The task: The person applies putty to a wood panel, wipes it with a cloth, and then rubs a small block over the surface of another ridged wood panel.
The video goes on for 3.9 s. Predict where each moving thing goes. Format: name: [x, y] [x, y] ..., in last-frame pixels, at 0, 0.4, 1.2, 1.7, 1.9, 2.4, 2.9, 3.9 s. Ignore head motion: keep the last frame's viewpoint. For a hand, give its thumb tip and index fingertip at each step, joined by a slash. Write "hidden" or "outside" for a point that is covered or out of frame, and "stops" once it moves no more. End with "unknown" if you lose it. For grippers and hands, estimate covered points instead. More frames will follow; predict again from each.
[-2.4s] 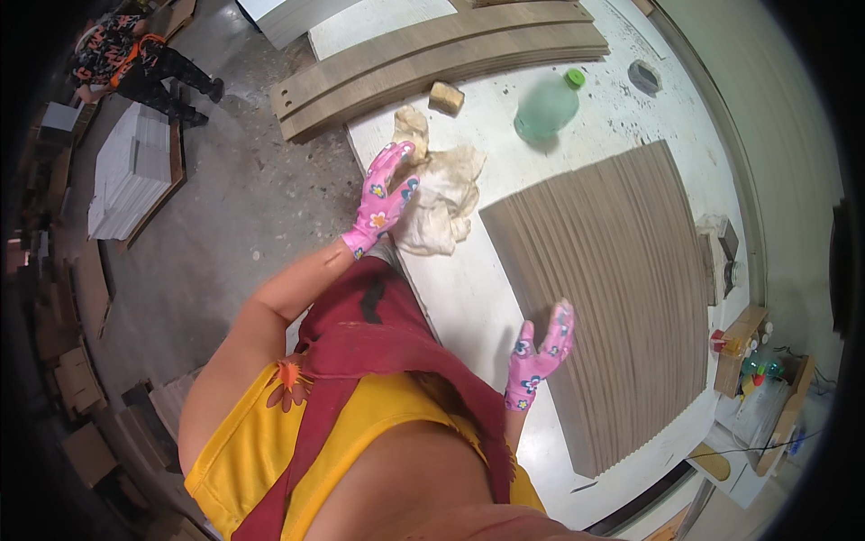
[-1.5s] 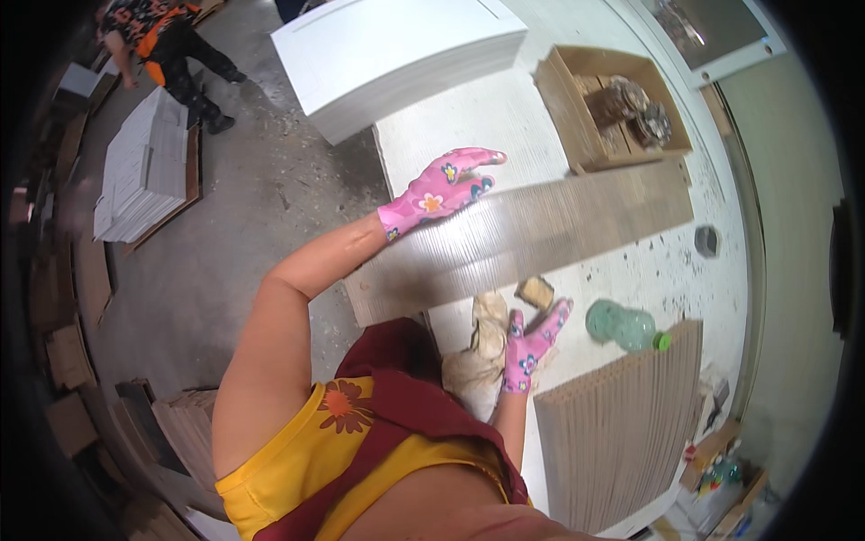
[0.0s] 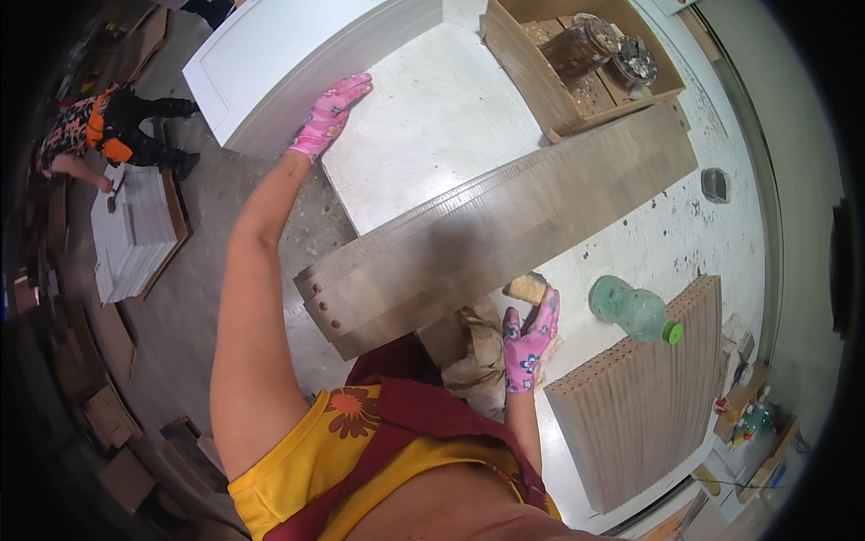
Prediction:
yellow sponge block with gray face: [527, 288] [527, 288] [527, 288] [527, 288] [524, 285] [522, 336] [503, 307] [505, 253]
brown-stained glass jar: [578, 49] [578, 49] [578, 49] [578, 49] [578, 49] hidden hidden [504, 65]
open brown box: [581, 65] [581, 65] [547, 86] [513, 87] stops
left hand: [339, 108]/[372, 87] [512, 70]/[525, 36] [471, 87]/[487, 79] [471, 152]/[485, 121] [476, 233]/[495, 204] [490, 337]/[518, 249] [482, 301]/[501, 268] [491, 262]/[513, 223]
right hand: [514, 312]/[552, 288] [516, 312]/[553, 289] [514, 307]/[551, 285] [514, 300]/[561, 273] [517, 296]/[550, 268] [519, 334]/[550, 316] [517, 327]/[552, 304] [529, 24]/outside

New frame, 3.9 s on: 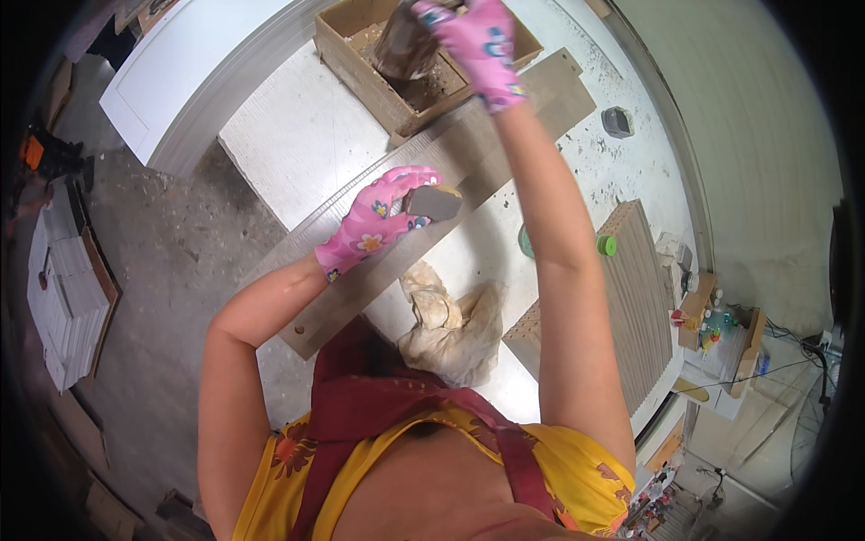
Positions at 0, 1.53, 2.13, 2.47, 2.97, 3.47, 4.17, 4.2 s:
yellow sponge block with gray face: [434, 203] [417, 172] stops
brown-stained glass jar: [406, 43] [576, 72] stops
metal putty knife: hidden [490, 29] [492, 28] [494, 32] [440, 35] [416, 40] [418, 49] [418, 47]
left hand: [421, 222]/[433, 182] [418, 198]/[412, 152] [416, 201]/[411, 154] [417, 200]/[412, 153] stops
right hand: [426, 5]/outside [496, 34]/[516, 30] [495, 36]/[505, 32] [508, 35]/[512, 27] [461, 37]/[462, 33] [426, 29]/[429, 26] [429, 37]/[425, 38] [431, 35]/[428, 36]

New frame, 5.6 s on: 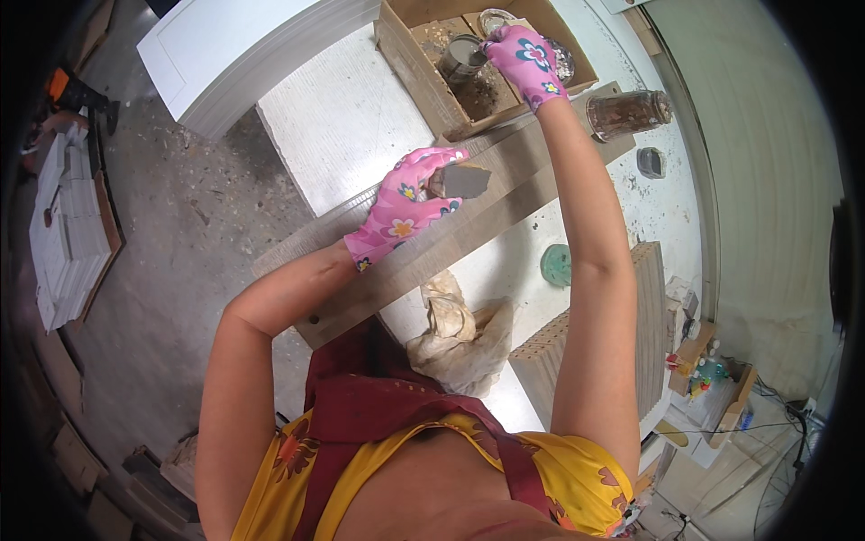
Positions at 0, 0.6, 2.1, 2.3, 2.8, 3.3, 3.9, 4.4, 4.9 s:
yellow sponge block with gray face: [464, 180] [458, 145] [451, 68] [452, 74] [451, 73] [445, 72] [457, 74] stops
metal putty knife: [477, 57] [484, 54] [493, 75] [475, 87] [490, 74] [473, 90] [495, 86] [486, 94] [481, 112]
left hand: [456, 206]/[461, 154] [449, 176]/[438, 123] [438, 89]/[426, 51] [447, 94]/[438, 55] [451, 96]/[439, 58] [439, 88]/[430, 52] [438, 99]/[438, 57] [436, 102]/[426, 53] [437, 105]/[430, 60]
right hand: [488, 50]/[488, 43] [498, 48]/[499, 55] [513, 93]/[510, 91] [491, 96]/[487, 93] [513, 102]/[518, 86] [512, 117]/[510, 96] [508, 105]/[506, 98] [501, 113]/[500, 105] [499, 125]/[492, 118]

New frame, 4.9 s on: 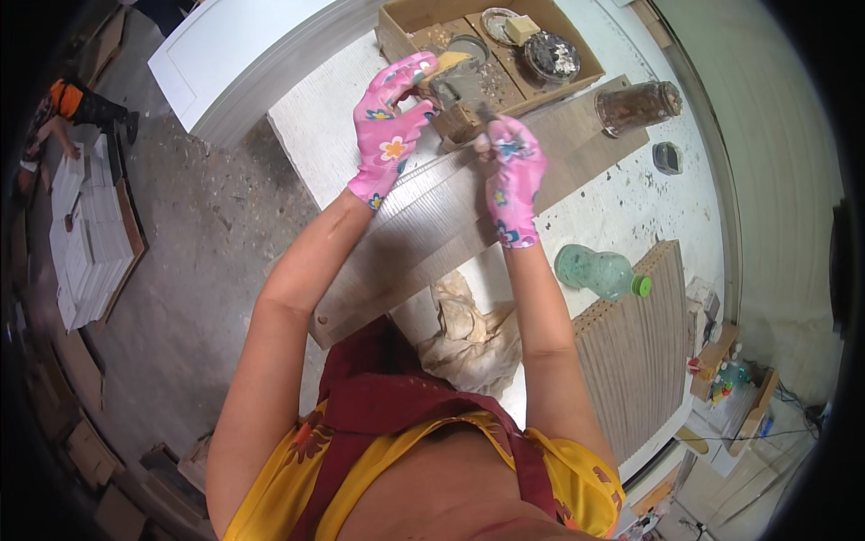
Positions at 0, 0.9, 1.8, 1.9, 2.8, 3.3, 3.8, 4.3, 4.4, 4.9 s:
yellow sponge block with gray face: [450, 78] [462, 83] [420, 66] [421, 66] [444, 58] [453, 65] [450, 76] [450, 83] [452, 82] [435, 77]
metal putty knife: [480, 111] [479, 112] [481, 59] [483, 55] [491, 69] [475, 88] [495, 76] [498, 84] [493, 85] [480, 81]
left hand: [433, 106]/[423, 62] [442, 106]/[437, 66] [415, 93]/[393, 57] [418, 93]/[396, 56] [444, 82]/[424, 49] [444, 88]/[430, 53] [435, 97]/[429, 60] [433, 101]/[431, 64] [436, 105]/[438, 66] [416, 94]/[402, 83]
right hand: [498, 123]/[492, 116] [500, 124]/[494, 117] [497, 54]/[501, 53] [497, 53]/[497, 53] [511, 84]/[508, 78] [500, 99]/[493, 91] [515, 93]/[513, 91] [525, 100]/[520, 98] [520, 101]/[515, 99] [527, 119]/[510, 97]

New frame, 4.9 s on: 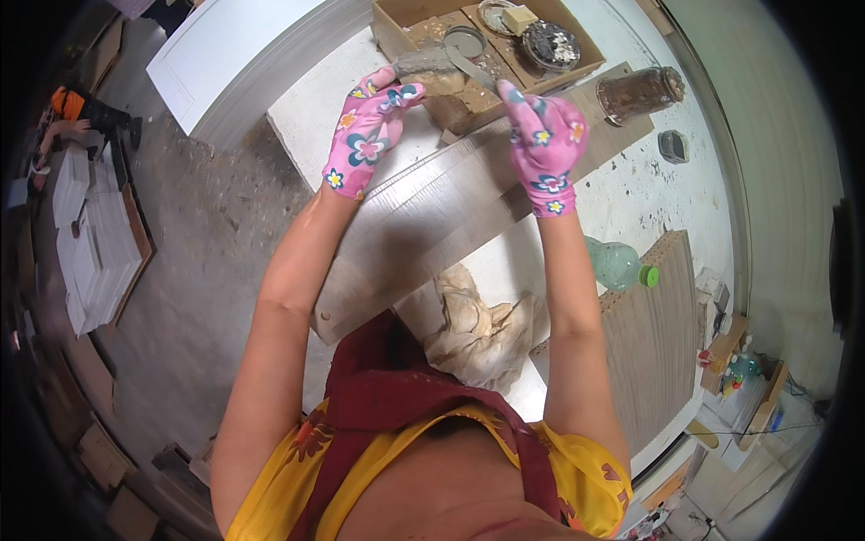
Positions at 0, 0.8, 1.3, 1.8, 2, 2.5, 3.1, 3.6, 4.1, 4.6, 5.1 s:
yellow sponge block with gray face: [430, 69] [440, 73] [442, 77] [449, 81] [445, 80] [433, 88] [435, 100] [432, 100] [421, 107] [391, 207] [396, 235]
metal putty knife: [474, 72] [497, 80] [499, 85] [482, 101] [487, 95] [483, 103] [491, 100] [464, 98] [465, 121] [521, 70] [560, 40]
left hand: [411, 88]/[397, 77] [416, 90]/[416, 51] [423, 99]/[421, 58] [429, 105]/[430, 62] [425, 100]/[424, 59] [413, 111]/[413, 69] [422, 118]/[421, 79] [413, 122]/[411, 91] [396, 128]/[398, 84] [380, 234]/[374, 183] [386, 260]/[378, 212]
right hand: [525, 108]/[505, 86] [521, 103]/[514, 93] [519, 107]/[514, 99] [501, 115]/[498, 106] [514, 108]/[510, 99] [512, 118]/[510, 109] [521, 121]/[517, 111] [502, 133]/[482, 105] [494, 128]/[487, 122] [605, 50]/[604, 46] [576, 31]/[585, 24]

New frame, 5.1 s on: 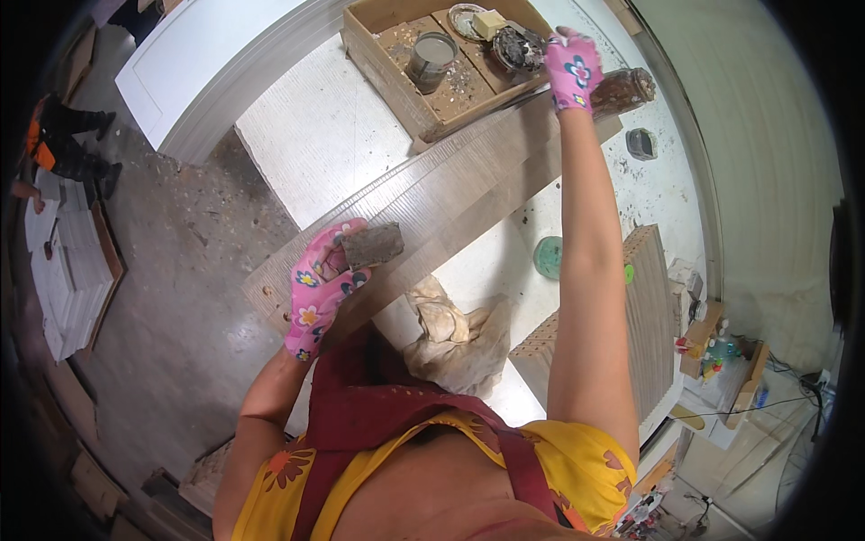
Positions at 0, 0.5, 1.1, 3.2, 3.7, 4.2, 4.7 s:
yellow sponge block with gray face: [373, 246] [383, 245] [394, 248] [514, 461] [484, 463] [537, 471] [555, 459]
brown-stained glass jar: [623, 91] [627, 121] [449, 42] [448, 51] stops
left hand: [363, 273]/[353, 223] [374, 278]/[367, 223] [387, 274]/[377, 226] [503, 475]/[510, 448] [476, 475]/[479, 454] [532, 484]/[531, 462] [546, 471]/[552, 449]
right hand: [550, 35]/[559, 28] [641, 91]/[646, 65] [460, 2]/outside [522, 436]/[519, 426] [502, 456]/[497, 450] [547, 442]/[545, 436] [553, 441]/[552, 435]

